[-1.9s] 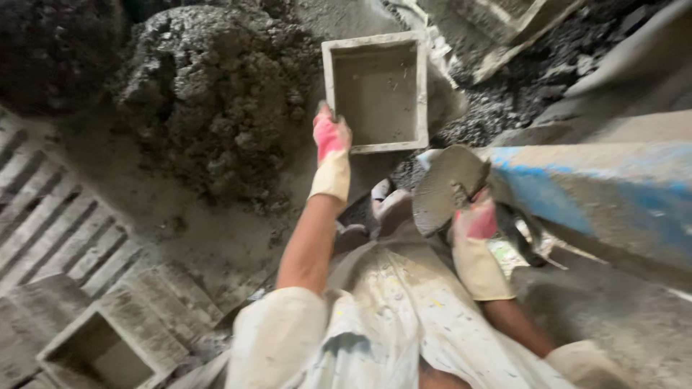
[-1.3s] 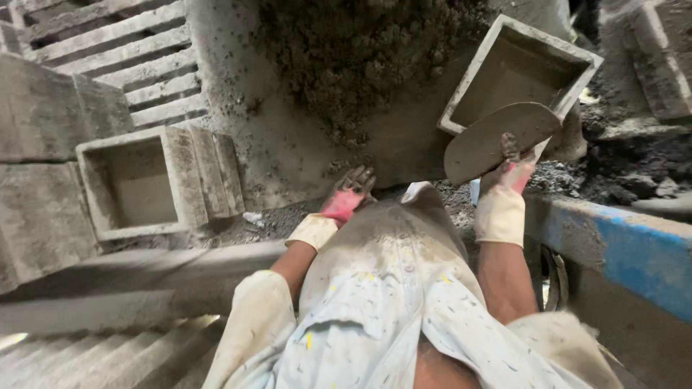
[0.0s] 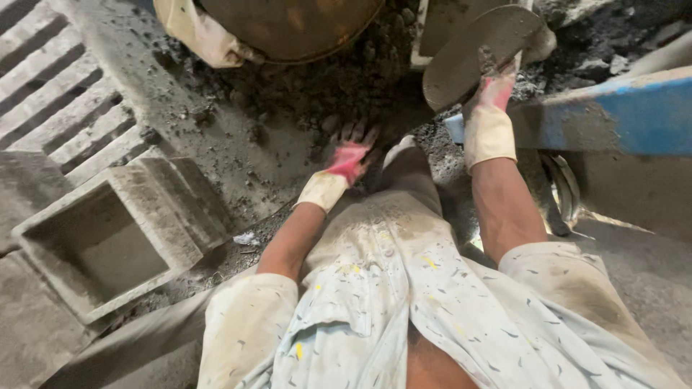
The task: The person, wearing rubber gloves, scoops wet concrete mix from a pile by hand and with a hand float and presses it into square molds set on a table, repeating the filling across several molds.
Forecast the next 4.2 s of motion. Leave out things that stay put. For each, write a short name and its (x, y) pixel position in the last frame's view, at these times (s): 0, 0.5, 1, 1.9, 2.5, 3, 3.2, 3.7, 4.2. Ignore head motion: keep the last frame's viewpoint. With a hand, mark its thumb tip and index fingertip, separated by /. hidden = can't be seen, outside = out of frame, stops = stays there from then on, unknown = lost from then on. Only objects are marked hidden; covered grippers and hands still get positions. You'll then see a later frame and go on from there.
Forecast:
rounded hand float: (481, 54) (452, 109) (405, 109) outside outside outside outside (460, 36) (368, 45)
left hand: (378, 152)/(379, 136) (356, 154)/(356, 133) (349, 152)/(316, 121) (237, 10)/outside (231, 12)/outside outside outside (262, 105)/(245, 98) (266, 70)/(246, 55)
right hand: (489, 42)/(493, 30) (461, 92)/(474, 82) (407, 98)/(430, 91) outside outside outside outside (490, 40)/(523, 15) (357, 57)/(362, 28)

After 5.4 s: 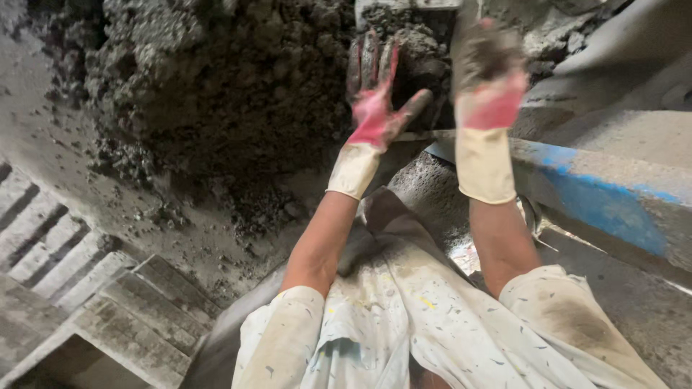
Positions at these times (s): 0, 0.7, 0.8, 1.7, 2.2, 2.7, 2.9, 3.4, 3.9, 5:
rounded hand float: (470, 49) (528, 128) (522, 135) (277, 189) (406, 94) (510, 126) (495, 124) (484, 132) (451, 175) (470, 153)
left hand: (428, 86)/(399, 36) (435, 105)/(435, 62) (431, 113)/(430, 71) (224, 198)/(220, 181) (356, 82)/(376, 68) (454, 95)/(453, 55) (423, 38)/outside (416, 85)/(409, 34) (372, 156)/(364, 152) (339, 12)/(326, 12)
right hand: (476, 53)/(487, 35) (547, 145)/(576, 141) (542, 155)/(569, 150) (273, 184)/(284, 176) (417, 114)/(420, 94) (513, 135)/(550, 136) (503, 130)/(535, 133) (494, 129)/(516, 125) (472, 169)/(481, 156) (480, 150)/(497, 146)

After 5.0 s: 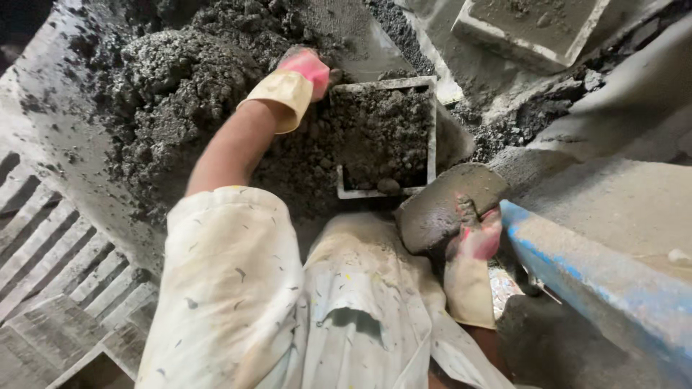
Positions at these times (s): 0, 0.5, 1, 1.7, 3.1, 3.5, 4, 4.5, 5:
square mold: (384, 137) (384, 137) (385, 138) (402, 113) outside outside outside outside outside
rounded hand float: (449, 205) (419, 216) (420, 191) (458, 182) (430, 9) (539, 38) (573, 11) (528, 74) outside
left hand: (322, 84)/(310, 85) (344, 195)/(331, 203) (355, 179)/(350, 192) (381, 158)/(368, 152) outside outside outside outside outside
right hand: (458, 203)/(476, 199) (425, 204)/(436, 198) (420, 177)/(428, 169) (465, 165)/(469, 159) outside (555, 17)/(569, 20) outside (548, 57)/(559, 55) outside

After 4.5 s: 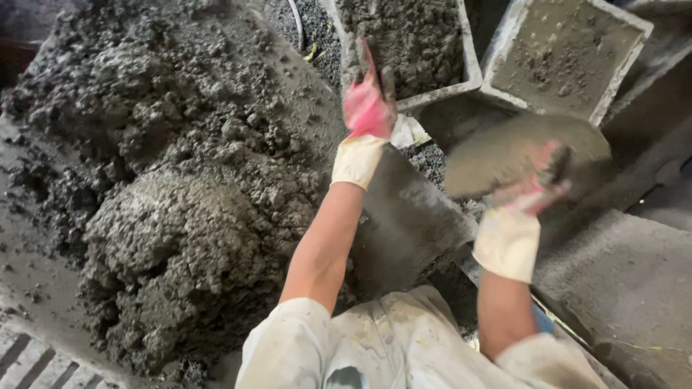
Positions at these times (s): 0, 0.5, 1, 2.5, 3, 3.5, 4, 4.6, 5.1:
square mold: (402, 45) (404, 30) hidden hidden hidden hidden hidden hidden hidden
square mold: hidden hidden hidden outside (432, 187) (420, 185) stops
rounded hand float: (524, 155) (449, 64) (484, 131) (401, 233) (447, 272) (372, 259) (363, 287) (361, 297) (358, 290)
left hand: (388, 66)/(358, 30) (366, 54)/(337, 22) (360, 265)/(362, 243) outside (377, 229)/(363, 197) (347, 306)/(355, 278) (340, 327)/(347, 295) (321, 328)/(339, 304) (328, 329)/(333, 308)
right hand: (545, 142)/(553, 135) (473, 30)/(477, 26) (475, 123)/(481, 111) (445, 226)/(435, 210) (462, 269)/(477, 245) (381, 258)/(397, 235) (363, 274)/(390, 263) (362, 285)/(382, 275) (363, 282)/(384, 275)

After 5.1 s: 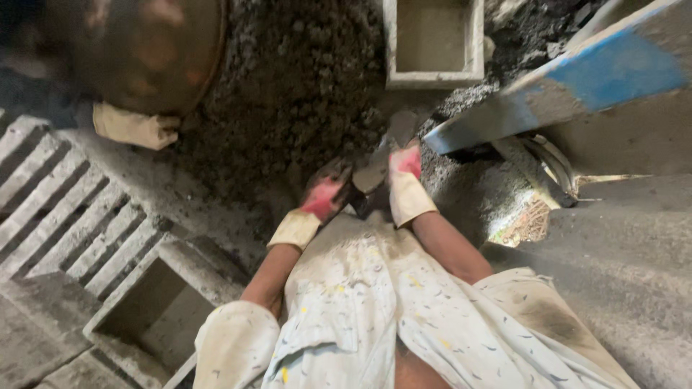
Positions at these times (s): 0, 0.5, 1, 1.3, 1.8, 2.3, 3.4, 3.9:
rounded hand float: (384, 151) (383, 153) (389, 148) (379, 130) (313, 117) (364, 87) (315, 27) (274, 52)
left hand: (356, 188)/(361, 165) (329, 186)/(356, 163) (340, 182)/(342, 167) (286, 168)/(252, 158) (270, 149)/(249, 139) (310, 89)/(296, 81) (219, 72)/(177, 76) (204, 88)/(194, 71)
right hand: (389, 136)/(408, 134) (392, 137)/(408, 134) (394, 126)/(406, 119) (382, 99)/(386, 90) (302, 108)/(307, 102) (358, 71)/(353, 67) outside (258, 42)/(258, 37)

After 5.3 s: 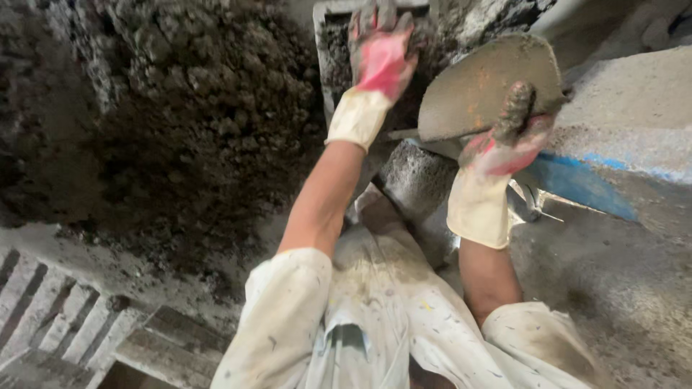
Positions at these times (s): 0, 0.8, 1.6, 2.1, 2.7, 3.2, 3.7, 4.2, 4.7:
rounded hand float: (489, 86) (473, 153) (377, 130) (260, 200) (367, 156) (431, 68) (456, 191) (424, 210) (408, 197)
left hand: (422, 50)/(417, 9) (446, 77)/(464, 50) (280, 212)/(239, 216) (209, 238)/(194, 232) (281, 187)/(275, 150) (406, 39)/outside (461, 119)/(452, 80) (391, 18)/outside (364, 148)/(325, 102)
right hand: (522, 95)/(537, 82) (507, 157)/(526, 143) (379, 130)/(402, 99) (263, 207)/(260, 191) (371, 146)/(378, 116) (442, 54)/(462, 43) (466, 190)/(495, 179) (477, 208)/(472, 199) (432, 183)/(426, 178)

